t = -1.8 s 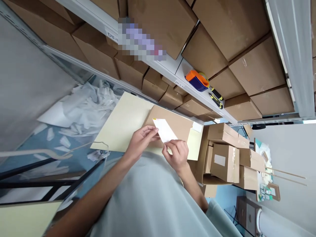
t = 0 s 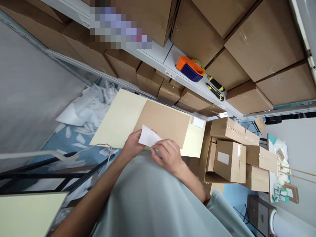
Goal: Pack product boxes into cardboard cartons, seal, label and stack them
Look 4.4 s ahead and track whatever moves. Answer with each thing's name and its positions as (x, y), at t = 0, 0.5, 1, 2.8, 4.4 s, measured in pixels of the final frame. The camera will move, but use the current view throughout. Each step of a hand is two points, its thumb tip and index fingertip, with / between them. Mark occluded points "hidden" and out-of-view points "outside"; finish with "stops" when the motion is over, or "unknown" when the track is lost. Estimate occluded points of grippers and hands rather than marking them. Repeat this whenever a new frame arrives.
white adhesive label: (149, 137) (164, 129) (165, 126) (165, 124) (163, 124)
left hand: (154, 139)/(153, 136) (159, 128)/(156, 131) (159, 124)/(158, 127) (160, 122)/(157, 123) (163, 114)/(156, 122)
right hand: (152, 148)/(151, 150) (171, 127)/(171, 130) (171, 125)/(169, 128) unknown

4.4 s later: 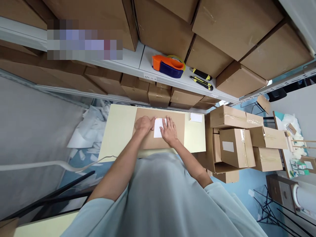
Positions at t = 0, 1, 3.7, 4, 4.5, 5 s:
white adhesive label: (159, 128) (160, 128) hidden (160, 110) (161, 123) (161, 123)
left hand: (157, 118)/(152, 127) (161, 121)/(154, 128) (132, 129)/(129, 125) (133, 133)/(128, 122) (141, 142)/(136, 135) (142, 141)/(134, 134)
right hand: (160, 127)/(163, 119) (162, 137)/(162, 128) (183, 128)/(182, 122) (184, 131)/(185, 124) (180, 142)/(180, 138) (180, 140)/(180, 138)

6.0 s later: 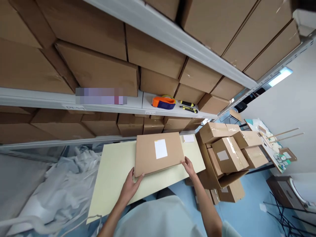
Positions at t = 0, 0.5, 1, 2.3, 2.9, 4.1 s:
orange and blue tape dispenser: (164, 102) (164, 102) (160, 101) (165, 146) (164, 154) (184, 179)
left hand: (142, 171)/(135, 165) (153, 126)/(147, 119) (151, 120)/(151, 114) (164, 159)/(163, 159) (150, 159)/(152, 152) (173, 181)/(174, 185)
right hand: (182, 159)/(182, 156) (176, 120)/(178, 114) (163, 107)/(162, 101) (164, 155)/(163, 153) (165, 166)/(164, 157) (187, 192)/(187, 183)

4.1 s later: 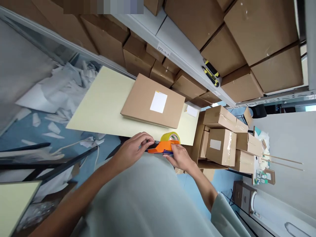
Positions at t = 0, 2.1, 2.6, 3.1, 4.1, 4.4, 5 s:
white adhesive label: (159, 102) (159, 102) (156, 101) (154, 99) (156, 109) (152, 112) (143, 104)
flat brown cardboard carton: (154, 102) (154, 102) (153, 102) (152, 102) (154, 111) (151, 116) (141, 106)
orange and blue tape dispenser: (164, 145) (181, 130) (182, 131) (182, 131) (183, 130) (175, 129) (170, 131)
left hand: (152, 140)/(151, 144) (156, 124)/(149, 121) unknown
right hand: (162, 158)/(166, 150) (179, 135)/(182, 132) (178, 136)/(180, 133) unknown

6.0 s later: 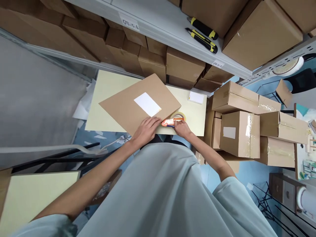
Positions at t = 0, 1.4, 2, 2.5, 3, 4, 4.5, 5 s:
white adhesive label: (148, 104) (133, 110) (124, 108) (126, 111) (125, 113) (132, 110) (127, 112) (127, 112)
flat brown cardboard carton: (142, 105) (129, 108) (123, 107) (128, 106) (128, 108) (126, 110) (129, 111) (129, 111)
orange and blue tape dispenser: (173, 120) (182, 119) (176, 121) (173, 133) (192, 115) (186, 89) (159, 1) (158, 3)
left hand: (155, 128)/(164, 118) (163, 133)/(167, 132) (166, 97)/(164, 91) (167, 117)/(170, 113) (166, 124)/(169, 120) (166, 124)/(171, 117) (170, 52)/(163, 22) (160, 63)/(154, 37)
right hand: (173, 127)/(176, 123) (182, 125)/(183, 122) (178, 127)/(177, 125) (177, 137)/(174, 134) (193, 121)/(193, 117) (182, 93)/(188, 91) (163, 19)/(164, 11) outside/(156, 2)

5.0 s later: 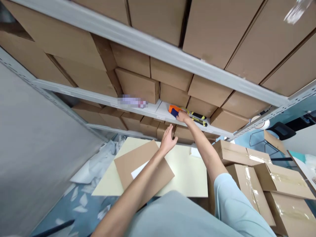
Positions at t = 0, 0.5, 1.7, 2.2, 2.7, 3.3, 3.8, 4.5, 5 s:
white adhesive label: (140, 170) (140, 170) (136, 174) (143, 173) (149, 172) (160, 171) hidden hidden hidden
flat brown cardboard carton: (144, 172) (144, 172) (145, 168) (146, 168) (146, 170) (157, 155) (160, 160) (161, 172) (181, 194)
left hand: (175, 136)/(173, 124) (149, 186)/(141, 174) (173, 179)/(171, 168) (173, 176)/(172, 165) (152, 144)/(148, 141) (135, 148)/(138, 148) (145, 157)/(140, 155) (151, 171)/(144, 166) (174, 194)/(166, 187)
right hand: (175, 112)/(176, 112) (184, 158)/(184, 153) (173, 166)/(167, 167) unknown

